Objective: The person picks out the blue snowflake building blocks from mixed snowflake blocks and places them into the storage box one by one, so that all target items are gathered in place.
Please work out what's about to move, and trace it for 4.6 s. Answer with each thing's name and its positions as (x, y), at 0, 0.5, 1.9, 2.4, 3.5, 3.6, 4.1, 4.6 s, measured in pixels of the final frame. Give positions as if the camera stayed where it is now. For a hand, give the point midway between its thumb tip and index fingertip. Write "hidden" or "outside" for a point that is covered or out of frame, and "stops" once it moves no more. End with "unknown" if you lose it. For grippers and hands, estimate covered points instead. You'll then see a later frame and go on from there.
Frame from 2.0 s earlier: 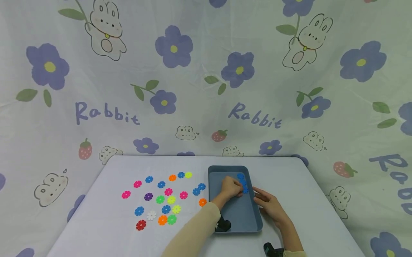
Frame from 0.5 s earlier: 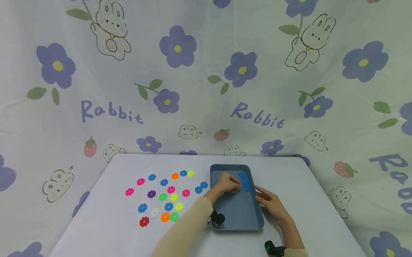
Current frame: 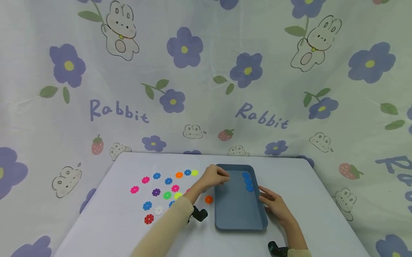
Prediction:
blue snowflake block: (203, 189) (203, 189) (203, 189) (203, 189) (213, 183) (216, 184) (226, 184) (237, 187)
left hand: (225, 179) (206, 184) (198, 190) (198, 188) (208, 184) (211, 184) (221, 185) (232, 186)

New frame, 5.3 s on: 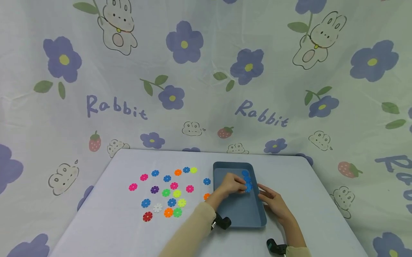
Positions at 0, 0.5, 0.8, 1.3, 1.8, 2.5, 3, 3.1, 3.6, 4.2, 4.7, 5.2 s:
left hand: (243, 189) (248, 191) (249, 194) (248, 194) (247, 194) (246, 195) (246, 195) (247, 196) (247, 195) (238, 177) (219, 165) (205, 167)

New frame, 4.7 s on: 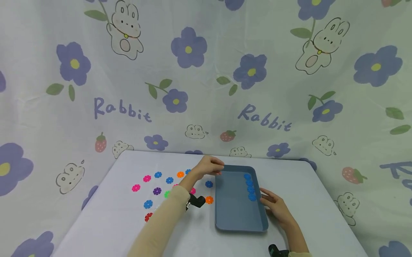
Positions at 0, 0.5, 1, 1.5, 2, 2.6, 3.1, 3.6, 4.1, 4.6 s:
blue snowflake block: (209, 184) (209, 184) (209, 184) (209, 184) (209, 184) (210, 182) (212, 179) (222, 181) (234, 187) (242, 192)
left hand: (221, 168) (207, 170) (202, 177) (204, 184) (207, 185) (206, 183) (208, 179) (218, 181) (230, 186) (238, 192)

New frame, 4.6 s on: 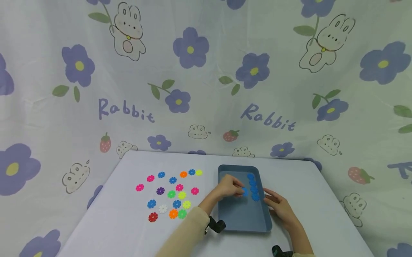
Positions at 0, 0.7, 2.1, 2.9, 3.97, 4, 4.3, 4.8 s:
blue snowflake block: (245, 192) (257, 198) (258, 203) stops
left hand: (241, 192) (252, 198) (254, 203) (253, 204) (253, 204) (253, 204) (253, 204) (252, 201)

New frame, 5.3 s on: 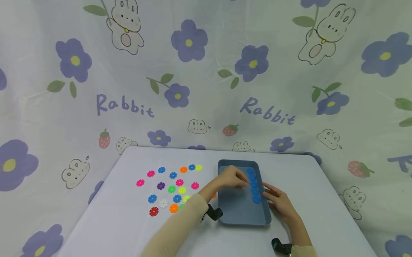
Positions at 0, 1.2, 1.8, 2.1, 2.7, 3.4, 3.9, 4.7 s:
blue snowflake block: (153, 198) (153, 198) (153, 198) (153, 198) (151, 195) (161, 187) (178, 180) (204, 173)
left hand: (244, 185) (174, 179) (148, 191) (146, 195) (146, 197) (155, 187) (173, 180) (201, 172)

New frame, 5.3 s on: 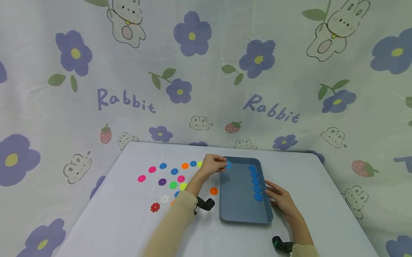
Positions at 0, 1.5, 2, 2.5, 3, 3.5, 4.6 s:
blue snowflake block: (228, 166) (244, 167) stops
left hand: (224, 164) (239, 166) (239, 168) (237, 168) (237, 168) (237, 167) (238, 163)

